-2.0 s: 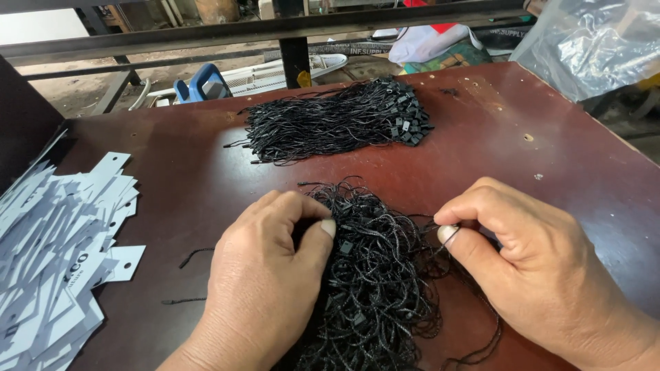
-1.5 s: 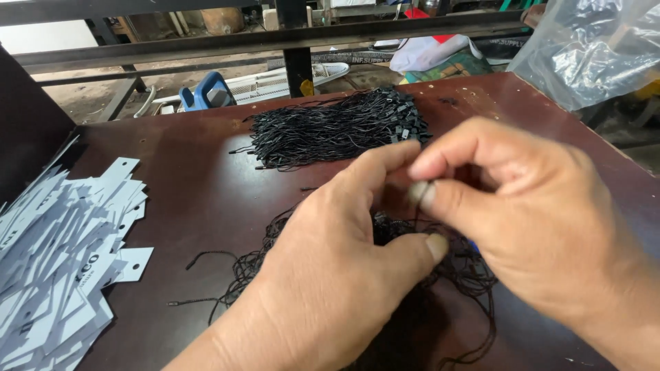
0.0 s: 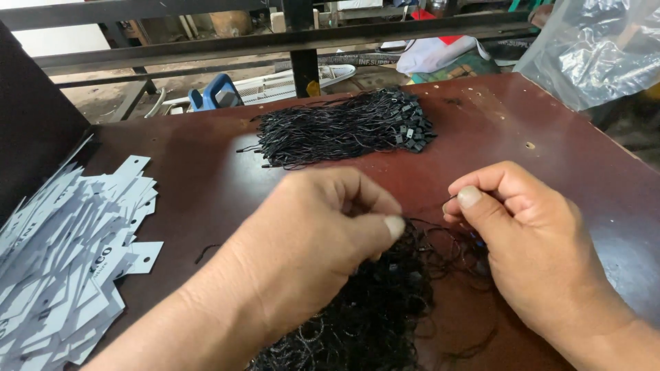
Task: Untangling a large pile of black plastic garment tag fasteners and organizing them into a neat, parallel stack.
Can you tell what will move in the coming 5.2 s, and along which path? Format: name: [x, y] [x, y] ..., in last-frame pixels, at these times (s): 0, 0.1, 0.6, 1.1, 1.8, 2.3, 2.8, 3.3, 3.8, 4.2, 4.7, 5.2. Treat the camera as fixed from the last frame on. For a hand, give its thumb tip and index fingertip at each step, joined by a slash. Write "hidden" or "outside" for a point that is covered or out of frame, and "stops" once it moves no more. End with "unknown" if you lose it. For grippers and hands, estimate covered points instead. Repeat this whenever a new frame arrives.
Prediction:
black string tag fastener: [427, 209] [425, 188] [413, 217] [401, 225] [402, 232] [413, 226] [421, 153] [381, 205] [357, 185] [348, 171] [343, 103] [344, 110]
tangled pile of black tag fasteners: [356, 304] [356, 304] [334, 299] [331, 303] [328, 298] [331, 284] stops
left hand: [399, 226]/[397, 233] [391, 183]/[389, 187] [327, 173]/[321, 202] [300, 170]/[292, 180] [287, 185]/[281, 205] [301, 117]/[295, 138] [373, 174]/[368, 202] [326, 204]/[316, 230] [260, 175]/[232, 206] [253, 172]/[236, 196] [267, 117]/[261, 129] [271, 127]/[269, 135]
right hand: [465, 194]/[451, 196] [467, 191]/[451, 194] [461, 200]/[446, 202] [456, 209]/[439, 205] [457, 208]/[442, 205] [471, 194]/[463, 186] [471, 105]/[470, 97] [431, 200]/[429, 207] [451, 187]/[445, 191] [448, 162]/[441, 169] [419, 91]/[420, 94] [415, 94]/[409, 95]

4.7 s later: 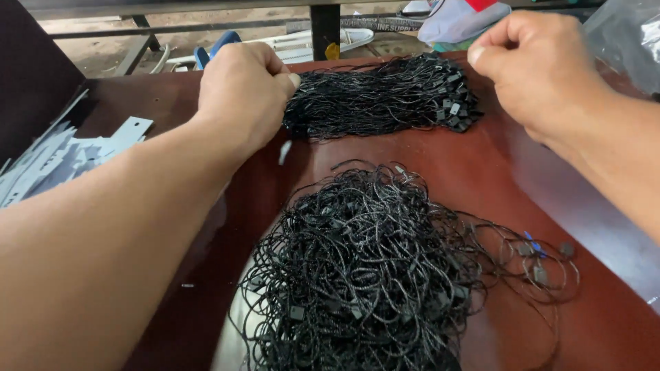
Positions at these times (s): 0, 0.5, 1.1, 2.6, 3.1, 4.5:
black string tag fastener: hidden hidden hidden [380, 192] [459, 170] [458, 175]
left hand: [292, 77]/[284, 91] [295, 89]/[292, 100] [264, 7]/[281, 25] [313, 215]/[323, 208] [319, 214]/[328, 210] [321, 217]/[330, 211]
right hand: [476, 56]/[476, 60] [467, 60]/[460, 61] [431, 214]/[415, 181] [392, 190]/[385, 202] [486, 136]/[470, 126] [461, 136]/[442, 135]

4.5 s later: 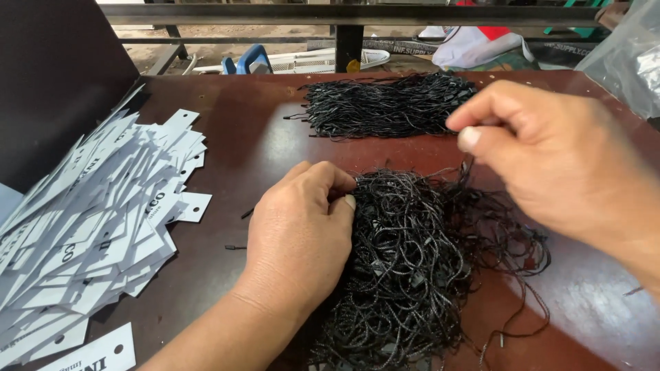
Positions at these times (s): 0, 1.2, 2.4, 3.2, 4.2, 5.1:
black string tag fastener: [465, 170] [455, 145] [457, 170] [463, 172] [431, 144] [410, 70]
tangled pile of black tag fasteners: [392, 268] [389, 271] [400, 246] stops
left hand: [345, 199]/[352, 197] [369, 150]/[372, 169] [341, 184]/[348, 187] [343, 182]/[352, 180] [321, 149]/[333, 169] [328, 70]/[318, 86]
right hand: [469, 136]/[453, 136] [546, 137]/[547, 131] [522, 165]/[506, 155] [523, 172]/[512, 161] [540, 128]/[535, 119] [489, 63]/[494, 65]

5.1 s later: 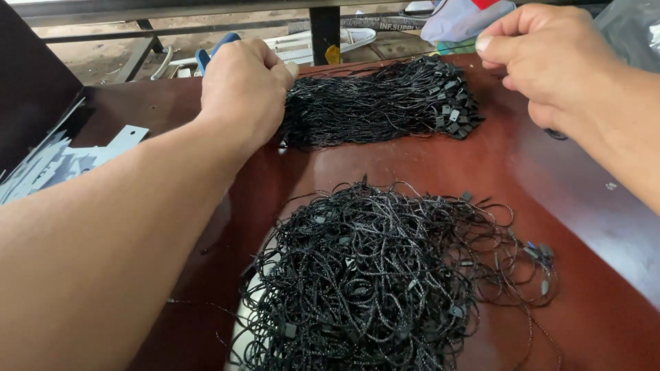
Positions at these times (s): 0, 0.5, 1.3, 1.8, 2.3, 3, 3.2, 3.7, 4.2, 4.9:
black string tag fastener: [388, 60] [379, 76] hidden hidden hidden hidden hidden hidden hidden hidden
black string tag fastener: hidden hidden hidden hidden hidden [502, 237] [523, 212] [522, 223] [516, 200] [455, 137]
left hand: [291, 66]/[281, 86] [291, 89]/[287, 100] [354, 214]/[342, 214] [349, 209]/[344, 213] [345, 209]/[340, 214] [344, 209]/[339, 216] [344, 210]/[339, 216] [342, 206]/[335, 218] [378, 173]/[347, 135] [333, 156]/[330, 192]
right hand: [480, 44]/[485, 47] [462, 71]/[463, 71] [463, 211]/[460, 217] [497, 191]/[480, 190] [492, 200]/[473, 202] [520, 241]/[518, 248] [556, 216]/[549, 206] [556, 213]/[558, 197] [544, 164]/[527, 146] [567, 131]/[567, 125]

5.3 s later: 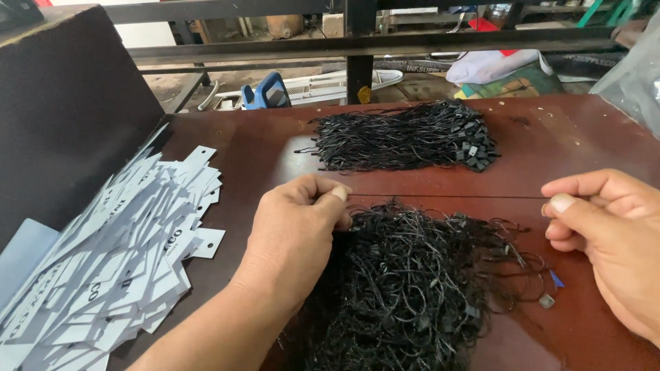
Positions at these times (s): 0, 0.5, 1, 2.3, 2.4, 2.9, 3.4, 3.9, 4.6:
black string tag fastener: [447, 196] [442, 193] [436, 171] [409, 116] [409, 116] hidden hidden hidden hidden
tangled pile of black tag fasteners: [397, 291] [397, 291] [397, 291] [397, 291] [397, 291] [397, 291] [397, 291] [416, 307] [404, 308]
left hand: [337, 198]/[346, 216] [334, 175]/[344, 212] [336, 172]/[343, 184] [331, 127]/[335, 135] [330, 128]/[333, 136] [345, 160]/[348, 157] [372, 224]/[379, 211] [367, 217]/[372, 217] [385, 232]/[378, 228]
right hand: [556, 199]/[549, 190] [558, 195]/[560, 195] [550, 162]/[548, 156] [482, 113]/[483, 114] [481, 111]/[484, 114] [508, 192]/[493, 192] [540, 249]/[515, 232] [531, 250]/[514, 237] [423, 246]/[412, 238]

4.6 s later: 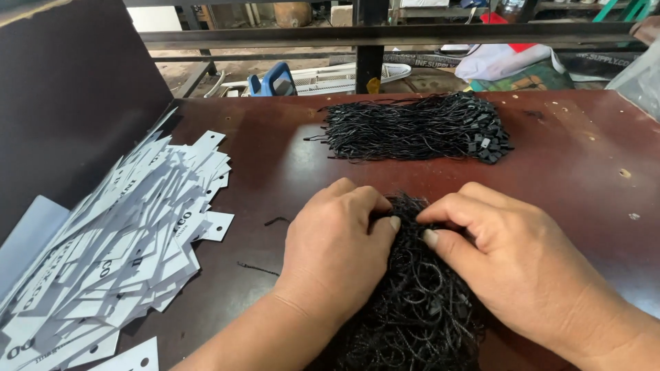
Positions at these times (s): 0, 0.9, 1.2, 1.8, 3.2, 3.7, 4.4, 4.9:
black string tag fastener: [418, 225] [461, 208] [456, 209] [461, 209] [463, 195] [519, 149] [474, 160] [472, 173]
tangled pile of black tag fasteners: [412, 294] [412, 282] [409, 284] [422, 286] [429, 283] stops
left hand: [393, 220]/[386, 217] [357, 227]/[362, 215] [360, 224]/[363, 217] [390, 231]/[377, 228] [452, 201]/[451, 122] [433, 168]/[421, 193] [378, 134]/[390, 169] [410, 166]/[373, 211]
right hand: [431, 236]/[420, 228] [493, 207]/[478, 206] [487, 214]/[473, 215] [492, 217]/[478, 217] [486, 192]/[481, 191] [616, 124]/[624, 124] [578, 166]/[569, 159] [544, 189]/[535, 152]

